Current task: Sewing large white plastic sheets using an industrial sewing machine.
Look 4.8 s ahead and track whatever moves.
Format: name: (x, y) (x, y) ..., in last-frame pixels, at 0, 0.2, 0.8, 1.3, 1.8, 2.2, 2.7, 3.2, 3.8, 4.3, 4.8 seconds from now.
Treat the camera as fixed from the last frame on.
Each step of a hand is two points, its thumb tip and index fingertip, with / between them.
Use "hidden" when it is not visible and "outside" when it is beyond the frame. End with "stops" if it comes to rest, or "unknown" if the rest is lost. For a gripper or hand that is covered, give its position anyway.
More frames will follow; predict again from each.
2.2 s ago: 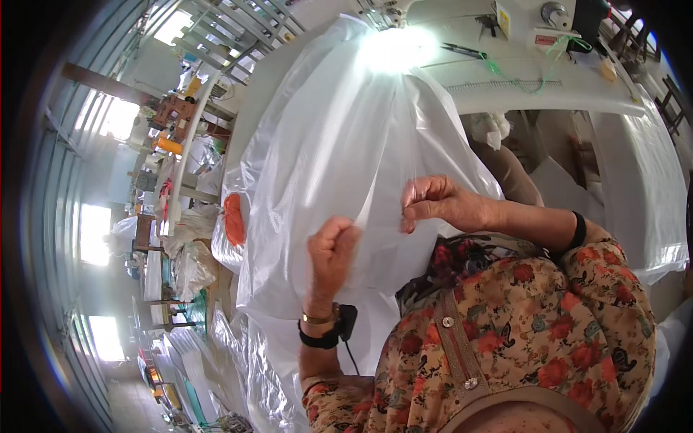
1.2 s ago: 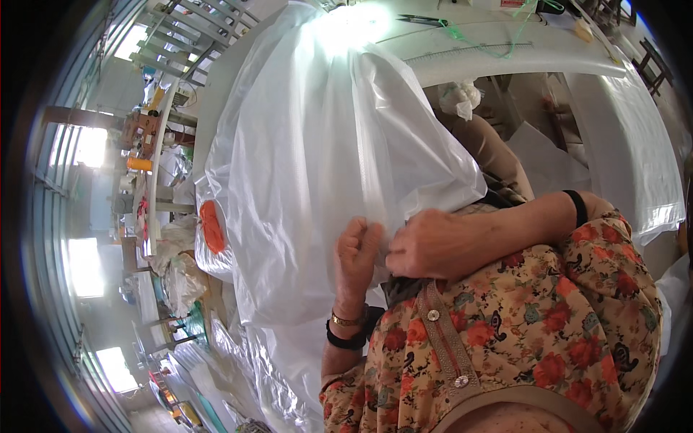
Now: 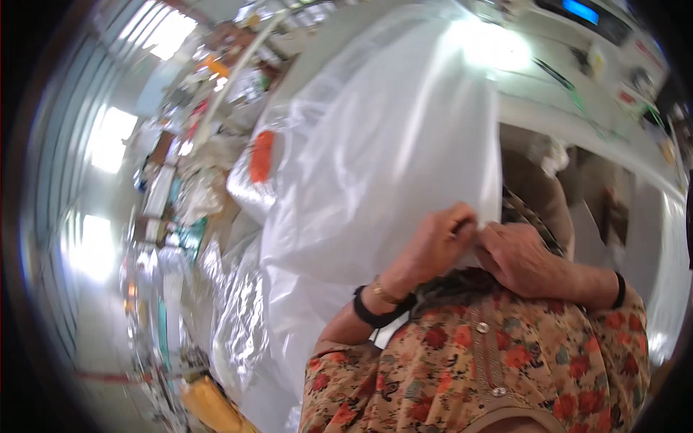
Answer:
large white plastic sheet: (379, 173) (362, 186) (349, 150) (386, 164) (388, 165) (396, 164) (399, 159) (393, 157) (387, 153) (381, 157) (398, 146)
left hand: (469, 225)/(470, 224) (477, 224)/(471, 226) (418, 172)/(412, 174) (454, 243)/(454, 241) (481, 232)/(474, 233) (500, 240)/(496, 242) (496, 244)/(493, 242) (496, 212)/(492, 212) (502, 173)/(496, 170) (496, 149)/(490, 148) (472, 218)/(459, 188)
right hand: (480, 254)/(484, 242) (482, 260)/(484, 248) (423, 167)/(419, 155) (466, 185)/(459, 180) (494, 60)/(500, 61) (499, 68)/(500, 66) (503, 98)/(499, 92) (507, 84)/(503, 84) (500, 71)/(496, 71) (508, 121)/(515, 112) (484, 204)/(477, 184)

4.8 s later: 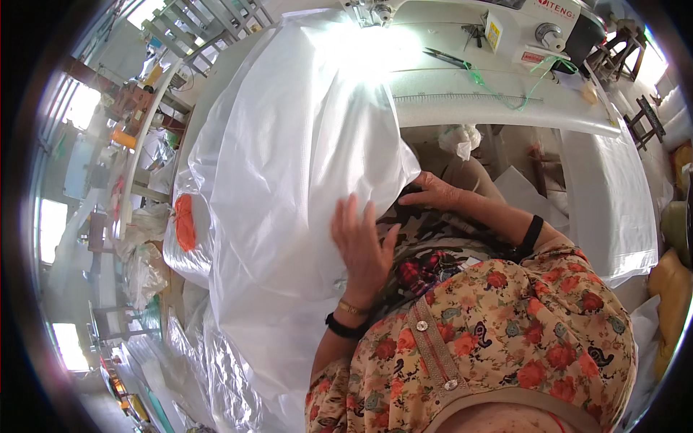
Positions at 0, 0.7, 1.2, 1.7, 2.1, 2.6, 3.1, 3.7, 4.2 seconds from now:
large white plastic sheet: (298, 179) (296, 180) (300, 182) (300, 194) (298, 195) (310, 195) (311, 188) (304, 199) (271, 225)
left hand: (392, 226)/(368, 202) (261, 296)/(263, 281) (272, 327)/(226, 272) (278, 278)/(283, 269) (304, 258)/(304, 250) (383, 267)/(363, 259) (341, 260)/(343, 255) (356, 253)/(354, 254) (372, 260)/(376, 261)
right hand: (402, 204)/(389, 187) (437, 222)/(433, 230) (352, 214)/(333, 197) (386, 354)/(368, 340) (405, 164)/(395, 168) (378, 308)/(379, 291) (424, 168)/(420, 163) (402, 226)/(397, 225) (385, 279)/(385, 267)

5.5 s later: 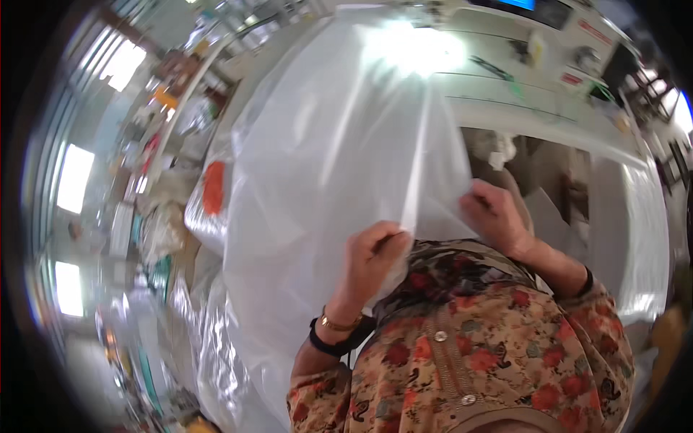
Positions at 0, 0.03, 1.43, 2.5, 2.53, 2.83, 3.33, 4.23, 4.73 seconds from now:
large white plastic sheet: (336, 179) (334, 175) (342, 193) (341, 202) (340, 202) (339, 180) (334, 162) (331, 185) (333, 189)
left hand: (410, 235)/(409, 239) (406, 236)/(406, 239) (440, 240)/(433, 248) (429, 236)/(428, 255) (430, 234)/(428, 254) (390, 235)/(381, 247) (418, 257)/(412, 260) (429, 249)/(421, 258) (447, 251)/(440, 254)
right hand: (464, 208)/(466, 202) (458, 207)/(460, 210) (462, 250)/(473, 243) (442, 271)/(445, 265) (442, 273)/(443, 267) (470, 159)/(476, 142) (381, 200)/(373, 184) (432, 53)/(442, 53) (437, 66)/(446, 64)

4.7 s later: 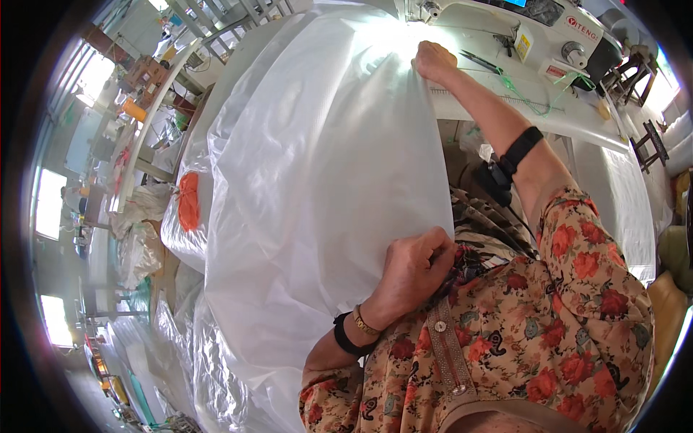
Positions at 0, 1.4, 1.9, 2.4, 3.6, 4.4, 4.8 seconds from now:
large white plastic sheet: (319, 195) (316, 188) (319, 170) (311, 166) (302, 171) (319, 183) (313, 179)
left hand: (452, 246)/(444, 250) (455, 251)/(446, 253) (454, 251)/(447, 251) (431, 219)/(423, 223) (443, 214)/(436, 216) (446, 201)/(439, 205) (441, 198)/(433, 208)
right hand: (415, 62)/(423, 60) (421, 60)/(418, 59) (422, 84)/(418, 85) (404, 75)/(400, 71) (407, 68)/(405, 63) (414, 69)/(412, 71) (408, 63)/(417, 62)

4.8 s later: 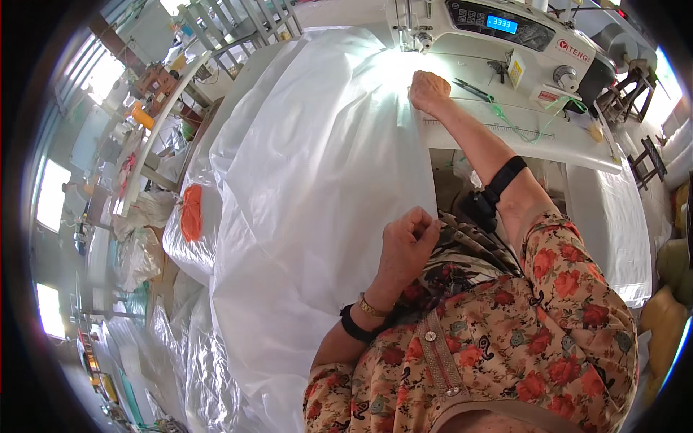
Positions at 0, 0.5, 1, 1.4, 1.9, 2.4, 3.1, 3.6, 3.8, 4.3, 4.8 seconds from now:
large white plastic sheet: (314, 200) (314, 202) (309, 193) (312, 194) (312, 196) (314, 196) (316, 197) (312, 187) (300, 189) (301, 192) (301, 181)
left hand: (435, 222)/(427, 231) (445, 230)/(434, 234) (433, 221)/(426, 223) (447, 203)/(438, 208) (447, 204)/(439, 210) (449, 206)/(440, 211) (447, 208)/(439, 212) (435, 196)/(426, 200) (425, 177)/(418, 184) (415, 236)/(401, 222) (306, 270)/(288, 264)
right hand: (408, 89)/(417, 88) (416, 99)/(419, 100) (410, 94)/(410, 95) (420, 87)/(420, 88) (425, 92)/(422, 91) (417, 91)/(423, 90) (419, 99)/(423, 101) (417, 102)/(418, 104) (412, 92)/(412, 94) (440, 131)/(443, 129) (388, 205)/(378, 198)

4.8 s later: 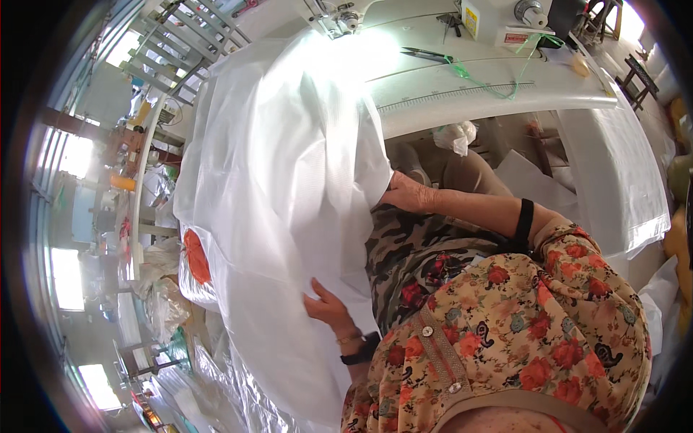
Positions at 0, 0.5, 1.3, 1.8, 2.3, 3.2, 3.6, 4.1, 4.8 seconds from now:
large white plastic sheet: (281, 200) (279, 207) (272, 219) (271, 218) (270, 213) (278, 225) (277, 226) (276, 225) (272, 222)
left hand: (313, 280)/(295, 279) (392, 195)/(377, 181) (376, 173)/(364, 164) (388, 145)/(372, 153) (373, 143)/(372, 151) (387, 146)/(390, 153) (395, 148)/(381, 147) (382, 150)/(377, 153) (364, 153)/(361, 156)
right hand: (371, 200)/(360, 194) (372, 221)/(366, 227) (379, 182)/(382, 179) (389, 187)/(380, 184) (390, 137)/(384, 139) (370, 130)/(387, 135) (369, 128)/(375, 134) (372, 133)/(384, 129) (371, 128)/(368, 126)

